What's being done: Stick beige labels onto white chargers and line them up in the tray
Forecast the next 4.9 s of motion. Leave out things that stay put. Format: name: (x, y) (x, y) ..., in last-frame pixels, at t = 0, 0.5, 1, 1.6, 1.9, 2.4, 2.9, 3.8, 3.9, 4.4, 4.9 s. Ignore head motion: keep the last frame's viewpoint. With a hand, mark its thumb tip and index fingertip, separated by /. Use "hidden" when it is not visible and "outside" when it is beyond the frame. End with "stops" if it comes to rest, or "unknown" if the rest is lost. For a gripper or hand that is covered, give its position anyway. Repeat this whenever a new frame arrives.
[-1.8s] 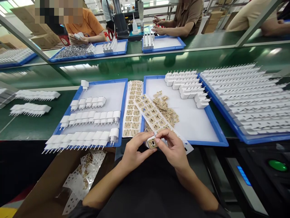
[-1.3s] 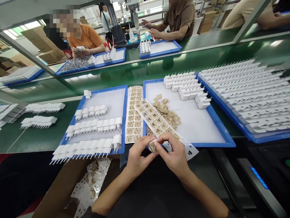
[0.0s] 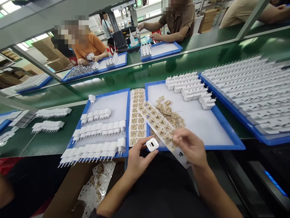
white charger: (152, 145) (127, 124) (113, 112) stops
white charger: (205, 101) (205, 101) (205, 101) (205, 101) (205, 101) (205, 101) (191, 116) (158, 150) (161, 147) (162, 138) (161, 138)
beige label: hidden hidden hidden (185, 149) (187, 148) (190, 145) (193, 143) (194, 141) (183, 148) (163, 155) (164, 142)
left hand: (156, 150)/(153, 139) (122, 110)/(116, 109) (118, 107)/(111, 104) (179, 146)/(183, 135) (179, 146)/(182, 136) (174, 141)/(180, 135) (201, 104)/(218, 99) (159, 153)/(155, 144) (162, 152)/(158, 142) (161, 146)/(161, 132) (163, 144)/(161, 132)
right hand: (172, 138)/(172, 139) (187, 122)/(186, 121) (187, 126)/(185, 123) (187, 153)/(184, 140) (187, 148)/(185, 142) (194, 142)/(192, 143) (198, 140)/(196, 142) (199, 136)/(198, 136) (189, 143)/(188, 143) (166, 148)/(165, 148) (168, 136)/(167, 136)

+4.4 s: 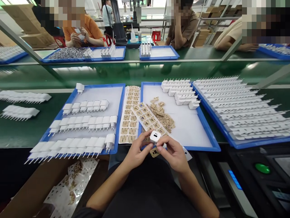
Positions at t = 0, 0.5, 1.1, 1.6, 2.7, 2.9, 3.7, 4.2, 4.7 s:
white charger: (155, 137) (153, 137) (155, 135) (155, 136) (154, 137) (153, 136) (151, 137) (112, 117) hidden
beige label: (155, 153) (157, 140) (156, 137) (156, 136) (156, 137) (154, 138) (157, 139) hidden hidden
left hand: (153, 144)/(154, 131) (155, 142)/(154, 131) (155, 142)/(155, 129) (154, 142)/(155, 129) (154, 142)/(154, 132) (153, 142)/(154, 133) (151, 142)/(149, 131) (113, 120)/(110, 110) (113, 99)/(110, 95)
right hand: (158, 146)/(157, 147) (161, 135)/(160, 135) (161, 133)/(160, 132) (161, 133)/(160, 132) (162, 129)/(161, 128) (157, 133)/(157, 132) (160, 138)/(159, 139) (174, 121)/(173, 120) (174, 123)/(173, 122)

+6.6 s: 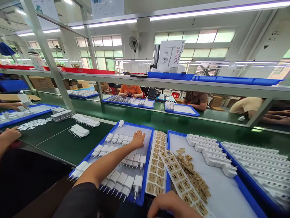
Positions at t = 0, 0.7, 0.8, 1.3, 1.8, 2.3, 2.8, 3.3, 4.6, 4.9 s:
white charger: hidden (140, 142) (140, 142) (140, 143) (140, 144) (141, 142) (138, 141) (136, 141) (135, 144) (135, 144)
left hand: (144, 141)/(144, 136) (135, 137)/(132, 132) (136, 139)/(133, 132) (137, 142)/(138, 137) (137, 142)/(138, 141) (124, 141)/(128, 139) (124, 143)/(127, 138) (121, 143)/(125, 139) (119, 144)/(123, 140) (133, 148)/(136, 142)

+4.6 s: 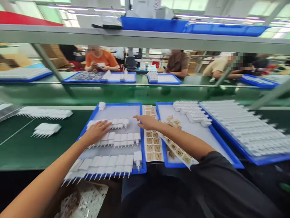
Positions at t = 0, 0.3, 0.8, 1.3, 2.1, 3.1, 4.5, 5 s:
beige label: hidden hidden hidden hidden hidden (194, 154) (183, 166) (179, 166)
left hand: (109, 128)/(112, 123) (126, 129)/(128, 122) (185, 161)/(185, 153) (186, 166)/(185, 155) (184, 165)/(182, 153) (196, 123)/(195, 114) (180, 168)/(174, 153) (175, 166)/(172, 152)
right hand: (140, 124)/(135, 118) (184, 125)/(179, 123) (193, 164)/(190, 156) (191, 164)/(188, 163) (189, 162)/(187, 163) (197, 150)/(194, 153) (186, 160)/(185, 161) (181, 158)/(180, 159)

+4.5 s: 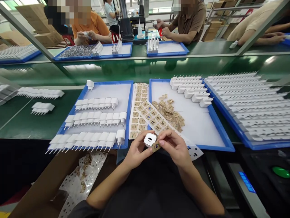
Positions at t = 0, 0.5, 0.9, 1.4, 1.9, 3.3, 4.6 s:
white charger: (150, 140) (149, 139) (150, 141) (150, 141) (150, 140) (119, 104) (122, 101)
beige label: (156, 146) (153, 145) (151, 142) (150, 143) (150, 142) hidden hidden
left hand: (154, 147)/(154, 132) (152, 145)/(151, 132) (155, 147)/(153, 133) (154, 146)/(153, 134) (153, 144)/(152, 135) (123, 98)/(119, 94) (171, 150)/(174, 140)
right hand: (160, 141)/(161, 141) (157, 138)/(157, 139) (156, 137)/(155, 137) (154, 138)/(154, 138) (154, 138)/(153, 135) (186, 124)/(184, 122) (180, 146)/(178, 142)

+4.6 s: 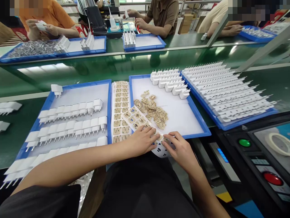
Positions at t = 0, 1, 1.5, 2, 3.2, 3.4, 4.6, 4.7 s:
white charger: hidden hidden (164, 101) (139, 146) (136, 143) (135, 144) (133, 145) (133, 143)
beige label: hidden (161, 132) (168, 125) (149, 154) (137, 144) (136, 144) (133, 145) (135, 147)
sheet of beige labels: (145, 130) (142, 122) stops
left hand: (156, 146)/(159, 135) (171, 90)/(171, 79) (164, 105)/(162, 89) (132, 149)/(133, 138) (139, 149)/(138, 133) (139, 149)/(138, 134) (136, 148)/(134, 137) (134, 148)/(132, 136)
right hand: (164, 141)/(162, 137) (166, 128)/(164, 130) (172, 123)/(171, 122) (156, 142)/(156, 143) (142, 138)/(141, 138) (141, 139)/(140, 139) (138, 141)/(137, 141) (140, 147)/(138, 149)

